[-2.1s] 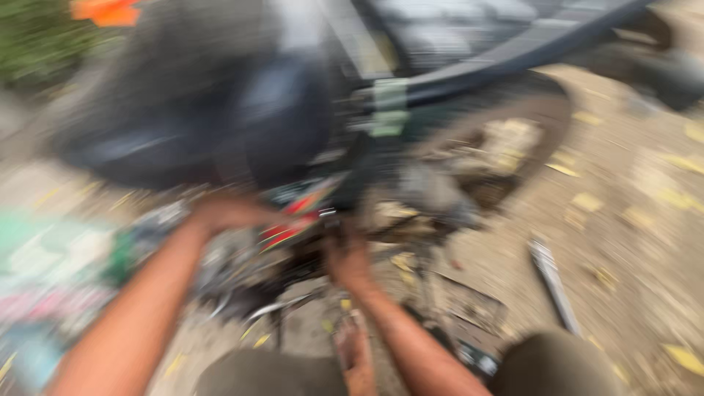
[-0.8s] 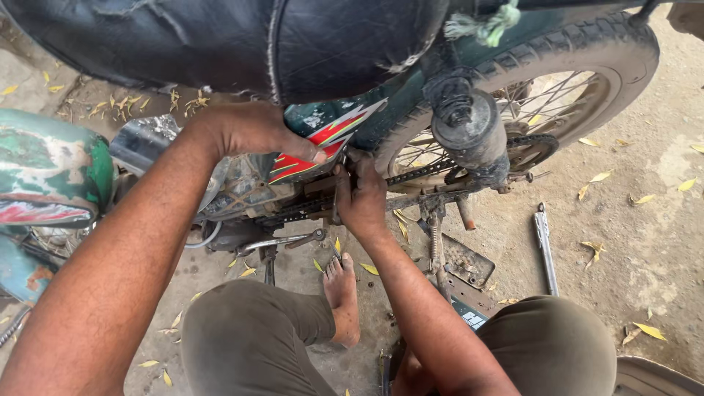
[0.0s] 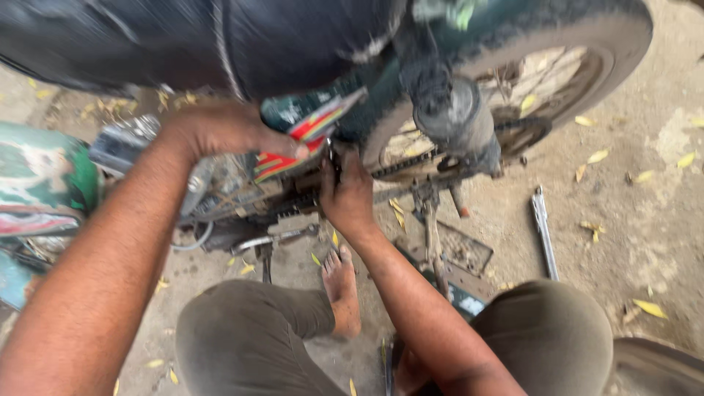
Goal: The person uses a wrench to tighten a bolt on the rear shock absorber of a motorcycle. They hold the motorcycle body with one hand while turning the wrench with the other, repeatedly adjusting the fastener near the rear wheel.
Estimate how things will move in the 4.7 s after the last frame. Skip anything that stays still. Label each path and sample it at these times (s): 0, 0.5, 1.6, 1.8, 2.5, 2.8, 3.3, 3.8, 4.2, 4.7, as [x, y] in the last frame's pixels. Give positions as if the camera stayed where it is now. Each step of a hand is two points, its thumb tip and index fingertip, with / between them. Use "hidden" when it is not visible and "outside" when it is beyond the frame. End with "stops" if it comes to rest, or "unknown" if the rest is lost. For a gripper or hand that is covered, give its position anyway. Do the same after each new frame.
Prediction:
silver ring wrench: [333, 171] [335, 180] [304, 202] [316, 201] [332, 170] [333, 167] [326, 204] [332, 169] [334, 206] [327, 202]
left hand: [305, 160]/[294, 135] [305, 160]/[297, 129] [294, 149]/[288, 127] [292, 148]/[285, 123] [297, 153]/[290, 113] [300, 153]/[290, 118] [300, 155]/[292, 114] [301, 155]/[289, 119] [303, 154]/[289, 123] [301, 156]/[288, 127]
right hand: [329, 163]/[334, 146] [329, 163]/[338, 144] [320, 133]/[322, 147] [323, 133]/[319, 141] [331, 167]/[337, 157] [330, 153]/[334, 148] [323, 159]/[329, 142] [329, 164]/[337, 143] [327, 158]/[332, 146] [329, 165]/[334, 149]

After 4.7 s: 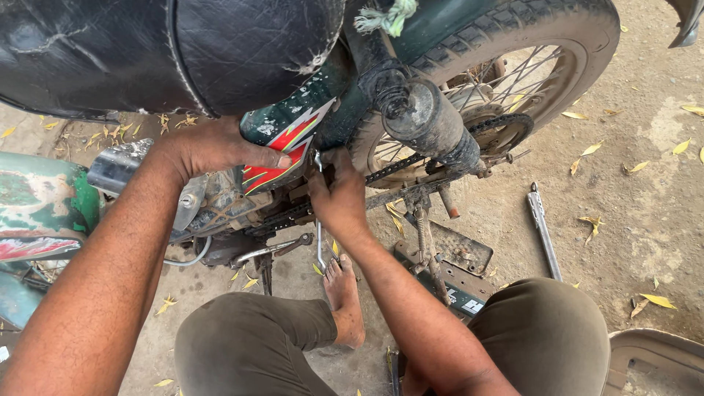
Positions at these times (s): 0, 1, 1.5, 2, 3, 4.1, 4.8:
silver ring wrench: [319, 211] [321, 183] [336, 213] [318, 175] [319, 199] [333, 209] [334, 213]
left hand: [288, 167]/[277, 141] [287, 167]/[280, 140] [290, 167]/[283, 136] [289, 168]/[285, 134] [292, 170]/[282, 134] [296, 169]/[278, 126] [295, 170]/[274, 125]

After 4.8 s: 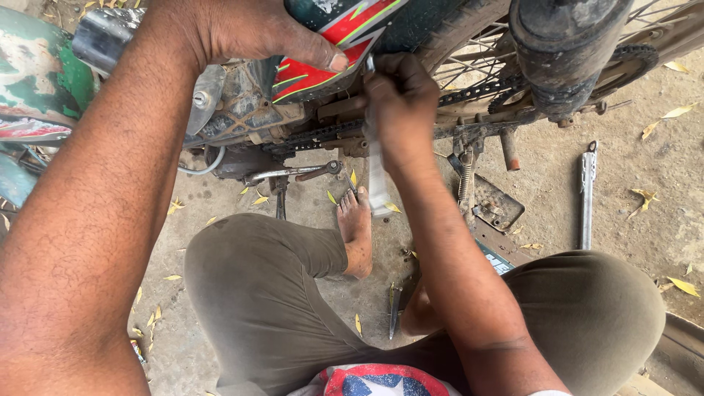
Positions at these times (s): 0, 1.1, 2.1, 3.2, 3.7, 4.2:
silver ring wrench: [374, 141] [373, 137] [358, 117] [347, 143] [352, 143] [350, 107]
left hand: [340, 77]/[317, 8] [333, 85]/[324, 11] [330, 85]/[325, 11] [310, 78]/[317, 22] [306, 77]/[311, 30] [300, 72]/[303, 33]
right hand: [374, 77]/[374, 68] [370, 83]/[370, 66] [364, 90]/[371, 66] [348, 90]/[358, 71] [353, 87]/[359, 66] [349, 92]/[364, 72]

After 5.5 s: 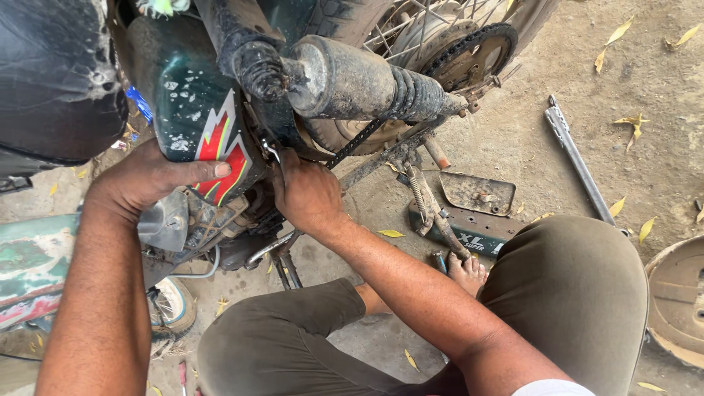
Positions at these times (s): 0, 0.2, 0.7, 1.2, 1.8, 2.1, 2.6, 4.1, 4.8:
silver ring wrench: [280, 173] [280, 166] [298, 158] [290, 180] [289, 181] stops
right hand: [275, 168]/[285, 157] [278, 168]/[287, 156] [286, 165]/[289, 157] [265, 137]/[267, 151] [268, 138]/[277, 148] stops

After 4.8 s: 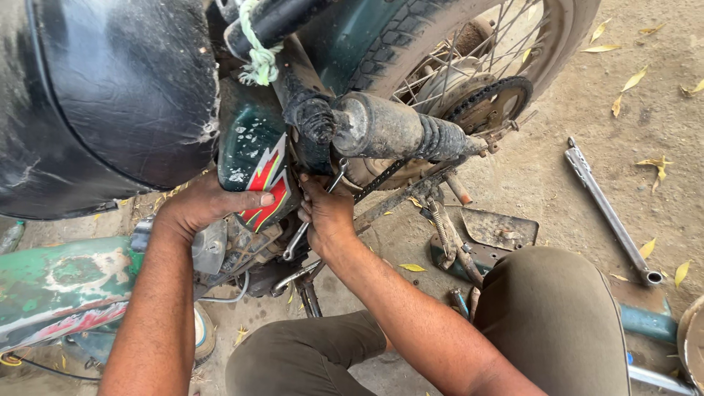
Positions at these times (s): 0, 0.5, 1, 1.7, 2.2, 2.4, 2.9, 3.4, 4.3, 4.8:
silver ring wrench: [316, 210] [317, 213] [316, 210] [316, 210] [318, 214] [318, 210] [319, 211] [323, 210] [328, 209] [331, 213]
left hand: [267, 202]/[268, 177] [268, 203]/[268, 174] [267, 203]/[267, 175] [267, 203]/[266, 175] [266, 203]/[267, 176] [266, 204]/[266, 175] [267, 203]/[266, 168] [258, 204]/[247, 159] [178, 200]/[162, 204] [224, 210]/[215, 208]
right hand: [303, 175]/[309, 183] [304, 176]/[310, 185] [304, 176]/[309, 184] [303, 177]/[308, 184] [304, 177]/[309, 185] [303, 177]/[310, 184] [304, 177]/[309, 185] [303, 178]/[308, 186] [314, 179]/[318, 186] [301, 201]/[307, 193]

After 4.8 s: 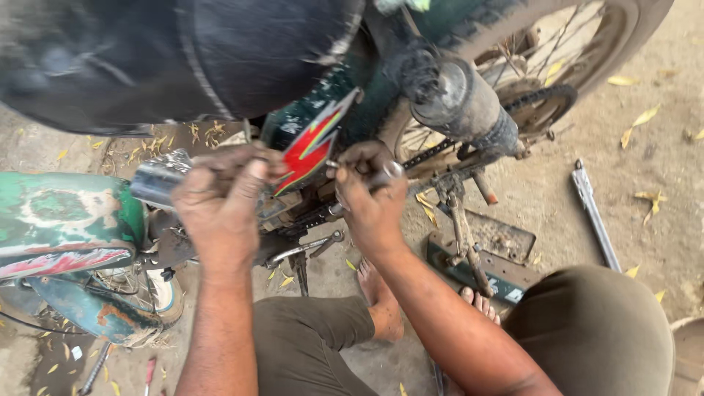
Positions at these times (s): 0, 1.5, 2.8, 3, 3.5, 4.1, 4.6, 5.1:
silver ring wrench: [368, 187] [379, 184] [410, 165] [412, 163] [423, 167] [493, 196] [491, 202] [372, 133]
small metal bolt: [332, 164] [336, 170] [371, 155] [374, 157] [390, 152] [427, 190] hidden hidden
left hand: [263, 162]/[254, 157] [331, 175]/[322, 172] [363, 174]/[361, 153] [367, 167]/[367, 151] [379, 162]/[379, 145] [407, 181]/[409, 151] [283, 123]/[258, 88] [316, 122]/[304, 88]
right hand: [340, 169]/[347, 162] [348, 163]/[337, 174] [385, 146]/[364, 157] [390, 144]/[372, 162] [407, 141]/[388, 164] [444, 191]/[453, 189] [461, 228]/[460, 216] [371, 146]/[374, 119]

